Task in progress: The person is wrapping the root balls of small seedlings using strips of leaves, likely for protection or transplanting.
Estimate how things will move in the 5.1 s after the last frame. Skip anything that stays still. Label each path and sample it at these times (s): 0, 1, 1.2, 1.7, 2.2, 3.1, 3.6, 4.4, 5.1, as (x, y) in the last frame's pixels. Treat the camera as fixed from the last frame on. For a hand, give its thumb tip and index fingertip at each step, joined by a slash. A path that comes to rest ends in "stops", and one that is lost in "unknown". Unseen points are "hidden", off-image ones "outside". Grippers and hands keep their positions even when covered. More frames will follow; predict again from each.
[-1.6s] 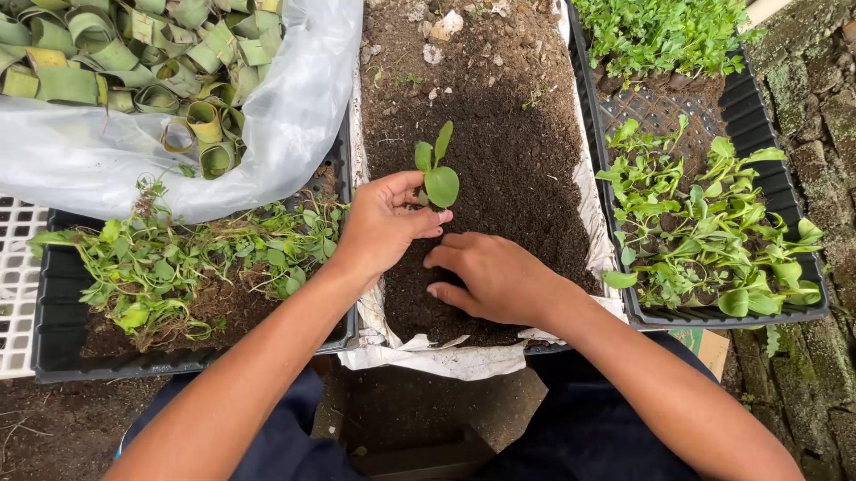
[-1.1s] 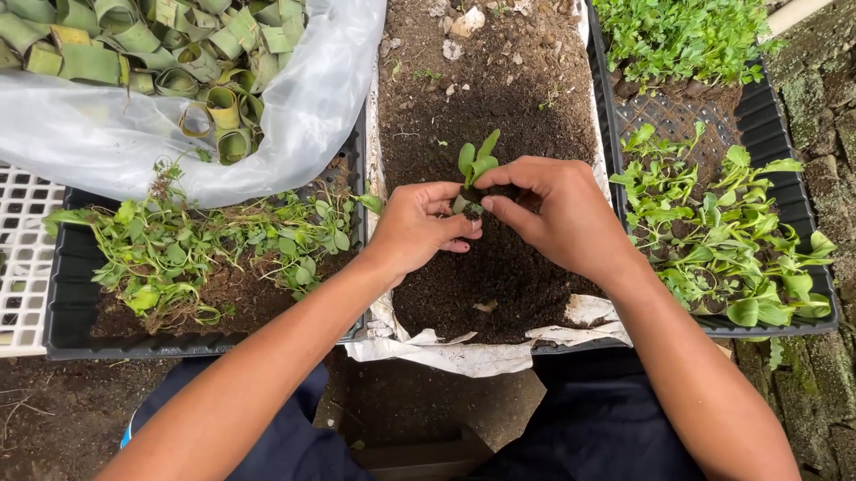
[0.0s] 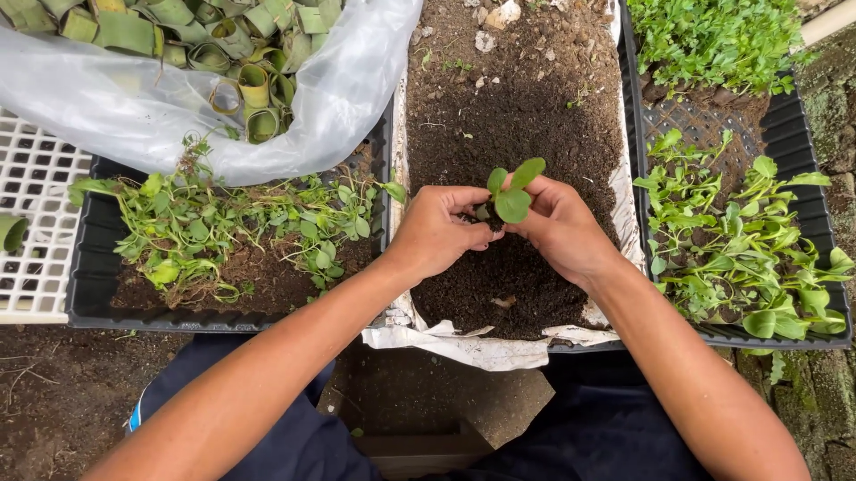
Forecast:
broad-leaved seedling in a leaf wrap: (508, 196) (525, 186) (561, 204) (778, 105) (756, 150) hidden hidden hidden hidden
rolled green leaf ring: hidden hidden hidden hidden hidden hidden hidden outside (510, 242)
left hand: (498, 234)/(503, 194) (486, 232)/(497, 199) (484, 237)/(495, 197) (490, 232)/(493, 206) (476, 237)/(470, 210) (480, 239)/(532, 198) outside (355, 16)/outside (492, 226)/(497, 214)
right hand: (496, 207)/(489, 191) (495, 209)/(491, 180) (509, 235)/(502, 200) (693, 128)/(689, 104) (755, 167)/(748, 153) (536, 222)/(558, 240) (538, 222)/(531, 202) (561, 224)/(547, 210) (514, 265)/(505, 216)

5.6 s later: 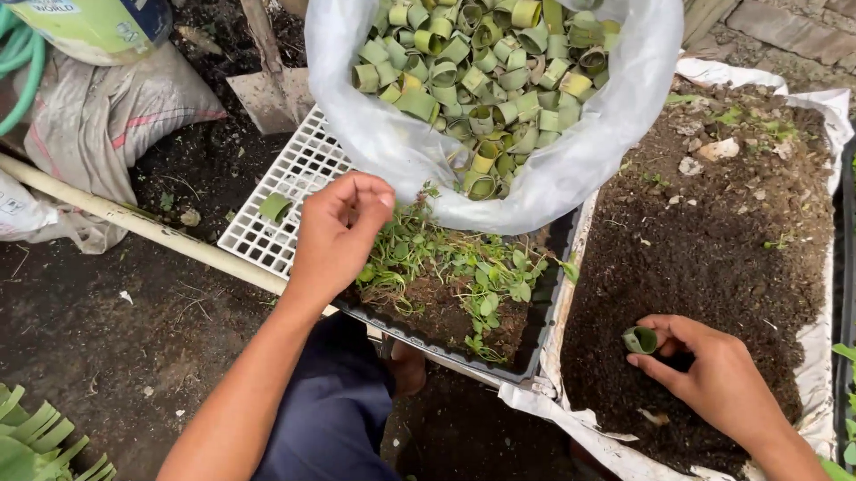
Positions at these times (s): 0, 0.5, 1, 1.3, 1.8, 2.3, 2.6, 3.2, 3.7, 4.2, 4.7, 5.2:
tangled leafy seedlings: hidden (370, 262) (370, 262) (370, 262) (400, 243) (430, 223) (520, 248) (603, 286) (568, 275) (396, 196) hidden hidden
left hand: (389, 201)/(397, 206) (385, 267)/(380, 276) (363, 235)/(361, 233) (364, 241)/(356, 221) (412, 281)/(397, 282) (402, 249)/(406, 250) (476, 260)/(486, 266) (514, 257)/(532, 266) (551, 313)/(561, 263) (404, 199)/(403, 187) (391, 233)/(397, 195) (474, 289)/(476, 293)
right hand: (637, 367)/(640, 325) (676, 358)/(677, 309) (683, 353)/(679, 319) (679, 350)/(675, 318) (679, 351)/(674, 322) (676, 344)/(672, 312) (588, 325)/(581, 296) (575, 290)/(566, 272) (555, 295)/(551, 281) (597, 271)/(601, 263) (497, 302)/(478, 288) (678, 376)/(663, 357)

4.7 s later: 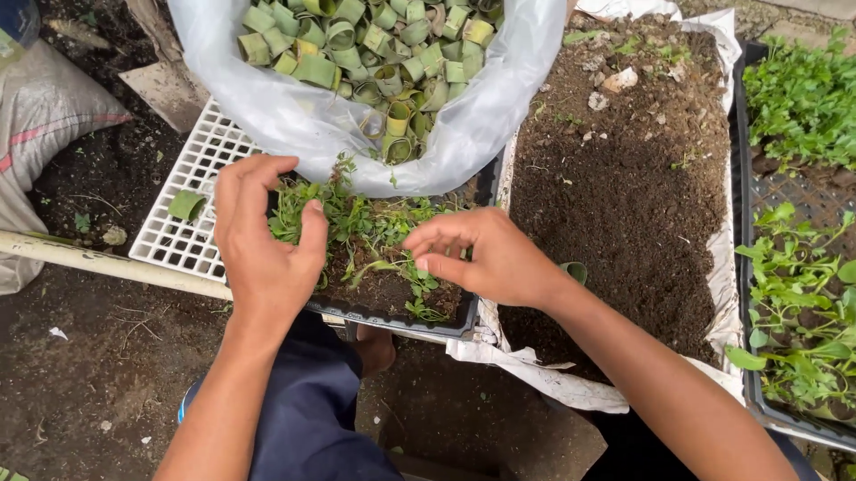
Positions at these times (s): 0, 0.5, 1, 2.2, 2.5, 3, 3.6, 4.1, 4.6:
small thin-stemmed seedling: hidden hidden (422, 213) (599, 241) (592, 244) (581, 241) stops
left hand: (302, 206)/(296, 164) (409, 252)/(411, 256) (427, 215)/(433, 209) (587, 243)/(607, 245) (583, 239)/(599, 241) (568, 244)/(579, 244) (566, 246)/(575, 247) (563, 245)/(574, 241) (562, 247)/(572, 250)
right hand: (424, 258)/(402, 248) (605, 299)/(592, 284) (598, 295)/(588, 285) (588, 271)/(572, 212) (594, 270)/(578, 204) (624, 291)/(639, 271) (603, 281)/(587, 262) (609, 261)/(596, 240) (604, 281)/(575, 256)

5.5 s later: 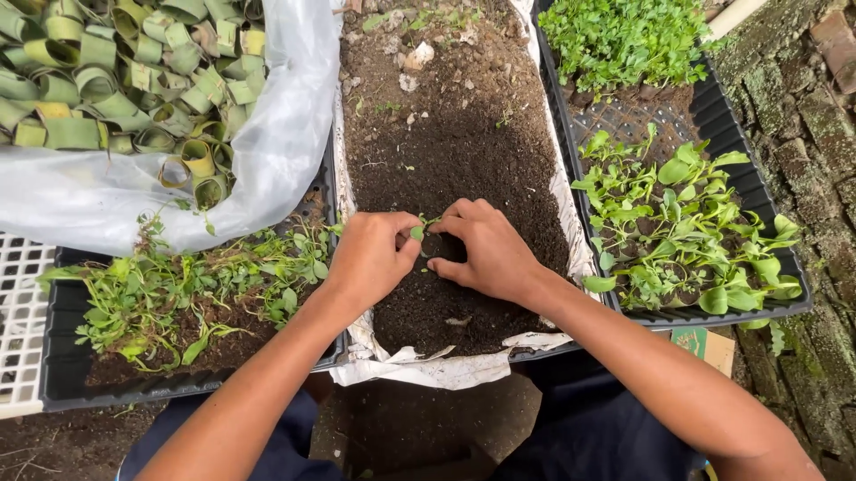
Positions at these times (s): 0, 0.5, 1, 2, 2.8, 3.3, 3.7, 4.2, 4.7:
rolled green leaf ring: hidden (422, 230) (434, 236) (447, 251) (402, 221) (429, 229) (439, 235) (445, 242) (425, 250)
small thin-stemmed seedling: (421, 227) (409, 215) (426, 218) (446, 239) (392, 199) (423, 210) (432, 217) (439, 229) (429, 238)
left hand: (412, 243)/(421, 241) (423, 239)/(418, 212) (438, 247)/(432, 222) (446, 264)/(439, 235) (401, 217)/(398, 199) (428, 241)/(426, 218) (434, 247)/(431, 219) (439, 248)/(436, 226) (434, 256)/(430, 223)
right hand: (438, 263)/(435, 233) (445, 259)/(443, 217) (460, 238)/(441, 230) (449, 244)/(441, 230) (414, 314)/(415, 291) (445, 238)/(430, 225) (450, 237)/(440, 221) (448, 234)/(439, 225) (440, 243)/(434, 229)

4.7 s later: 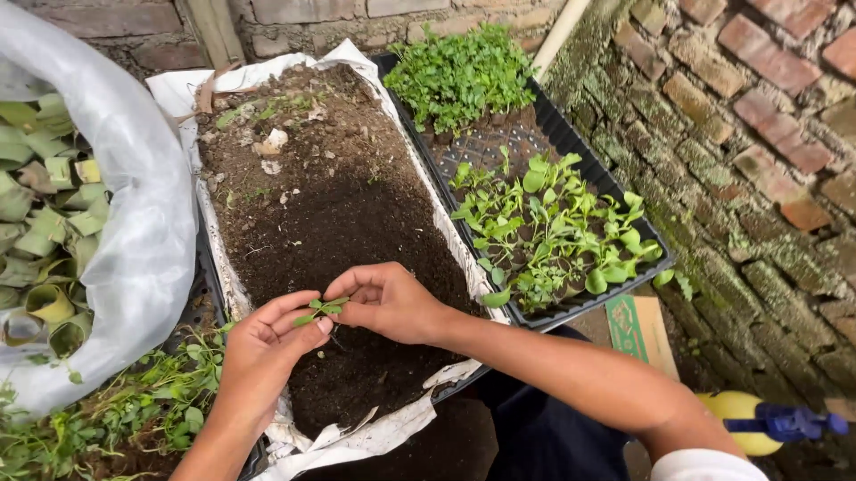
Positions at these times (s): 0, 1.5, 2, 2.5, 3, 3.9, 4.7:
rolled green leaf ring: (325, 321) (576, 115) hidden hidden hidden hidden hidden
small thin-stemmed seedling: (321, 310) (576, 98) (515, 172) hidden hidden hidden hidden
right hand: (332, 312)/(325, 299) (567, 134)/(570, 113) (530, 171)/(533, 169) (579, 158)/(579, 155) (406, 324)/(389, 318) (387, 314)/(385, 306) (428, 316)/(422, 304)

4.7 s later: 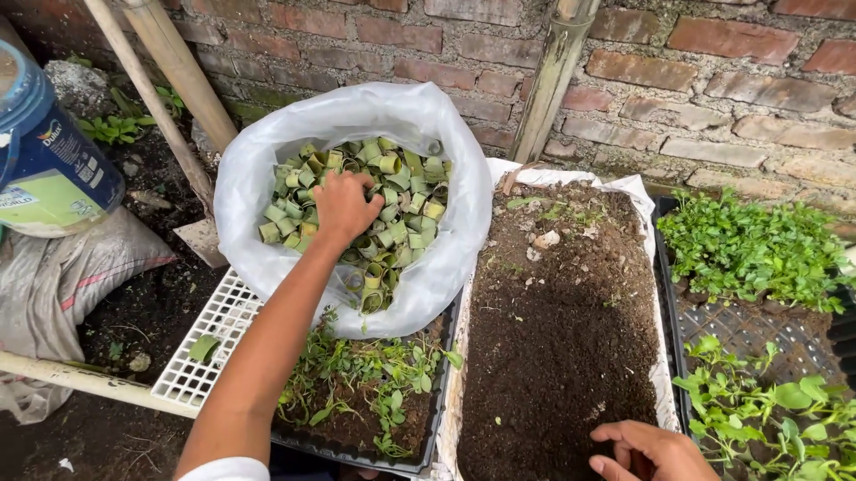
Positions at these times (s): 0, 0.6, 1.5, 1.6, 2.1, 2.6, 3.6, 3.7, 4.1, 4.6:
rolled pale green leaf ring: hidden (369, 224) (455, 395) (454, 392) (461, 387) (461, 385) (463, 395) stops
left hand: (380, 196)/(371, 189) (382, 216)/(392, 207) (436, 381)/(461, 366) (438, 377)/(457, 361) (447, 377)/(461, 353) (447, 374)/(462, 351) (448, 385)/(471, 354) stops
right hand: (596, 458)/(593, 442) (575, 463)/(569, 437) (551, 371)/(549, 352) (542, 396)/(539, 377) (468, 470)/(467, 414) (552, 378)/(529, 356) (503, 449)/(498, 406) (505, 430)/(490, 392) (536, 339)/(576, 304) (488, 348)/(502, 320)

